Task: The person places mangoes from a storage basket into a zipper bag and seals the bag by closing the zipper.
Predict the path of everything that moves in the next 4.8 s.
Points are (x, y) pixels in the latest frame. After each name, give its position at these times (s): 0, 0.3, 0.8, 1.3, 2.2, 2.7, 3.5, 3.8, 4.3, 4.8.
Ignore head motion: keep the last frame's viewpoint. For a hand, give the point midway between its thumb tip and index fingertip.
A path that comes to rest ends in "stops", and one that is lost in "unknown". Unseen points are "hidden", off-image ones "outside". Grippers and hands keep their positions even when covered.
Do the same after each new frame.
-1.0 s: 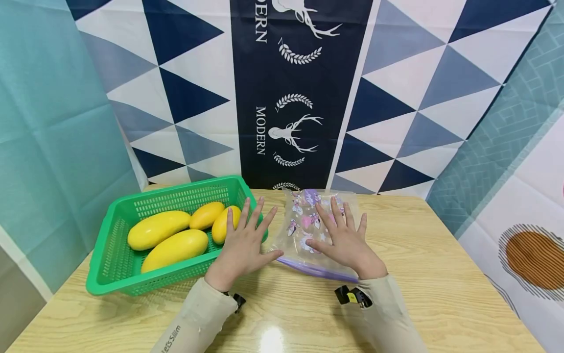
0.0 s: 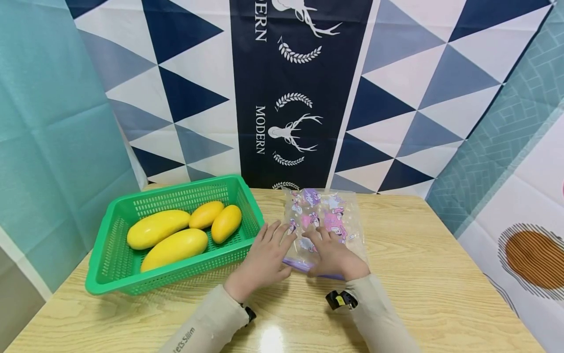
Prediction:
clear zipper bag with purple trim: (321, 231) (321, 232) (322, 233) (320, 236) (320, 241) (322, 245) (325, 253) stops
left hand: (303, 250) (307, 258) (314, 263) (317, 265) (298, 260) (289, 258) (276, 252) (280, 252) (287, 254) (285, 243)
right hand: (315, 254) (317, 258) (321, 255) (322, 235) (335, 221) (346, 221) (356, 219) (354, 217) stops

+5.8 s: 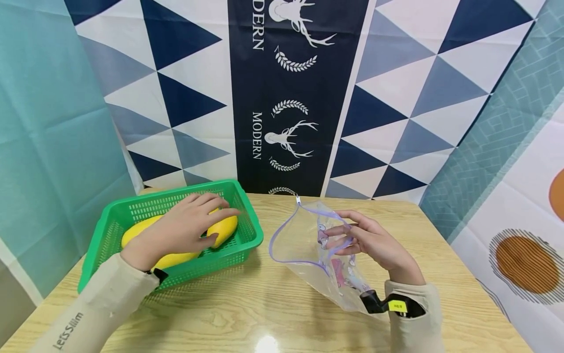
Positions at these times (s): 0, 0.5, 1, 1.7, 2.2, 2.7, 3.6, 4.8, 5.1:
large yellow mango: (171, 255) (171, 255) (171, 255) (168, 252) (169, 251) (177, 233) (223, 220) (276, 229) (288, 245)
left hand: (239, 224) (212, 222) (200, 233) (192, 244) (192, 244) (199, 222) (238, 216) (280, 235) (291, 251)

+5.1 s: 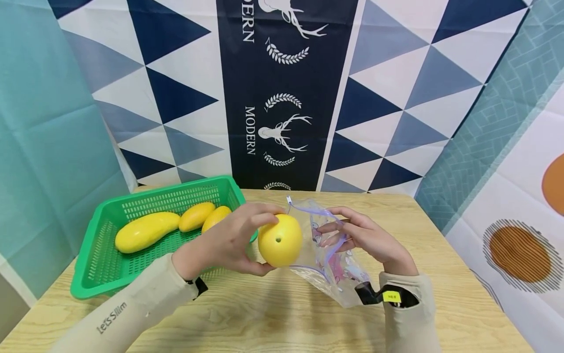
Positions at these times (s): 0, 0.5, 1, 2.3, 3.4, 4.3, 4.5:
large yellow mango: (280, 240) (290, 252) (313, 259) stops
left hand: (284, 246) (293, 257) (298, 259) (253, 210) (227, 206) (222, 225) (220, 226)

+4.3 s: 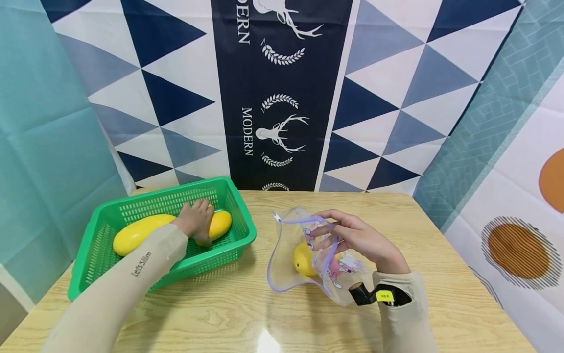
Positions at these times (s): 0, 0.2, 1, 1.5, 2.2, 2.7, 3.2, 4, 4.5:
small orange-yellow mango: (216, 226) (215, 226) (213, 218) (213, 215) (212, 218) (212, 210) (213, 193) (227, 183) (238, 191)
left hand: (220, 227) (219, 227) (216, 219) (217, 208) (222, 212) (220, 204) (217, 188) (227, 180) (237, 189)

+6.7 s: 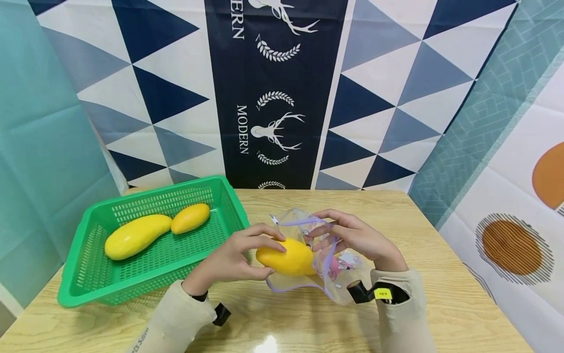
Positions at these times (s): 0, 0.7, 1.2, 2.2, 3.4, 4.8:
small orange-yellow mango: (286, 257) (293, 266) (291, 268) stops
left hand: (287, 261) (301, 279) (304, 279) (279, 257) (239, 225) (202, 204)

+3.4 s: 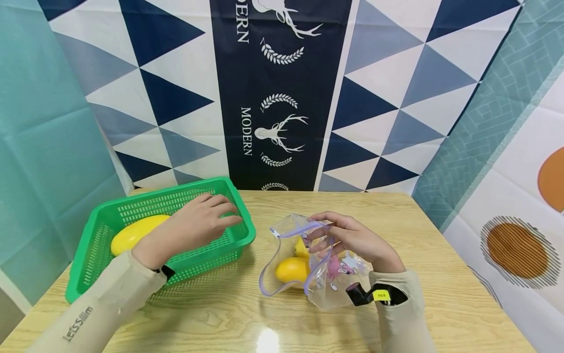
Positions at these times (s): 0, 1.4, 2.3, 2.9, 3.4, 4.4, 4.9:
small orange-yellow mango: (195, 219) (195, 219) (198, 217) (200, 217) (207, 215) (210, 217) (211, 219)
left hand: (242, 225) (206, 204) unknown

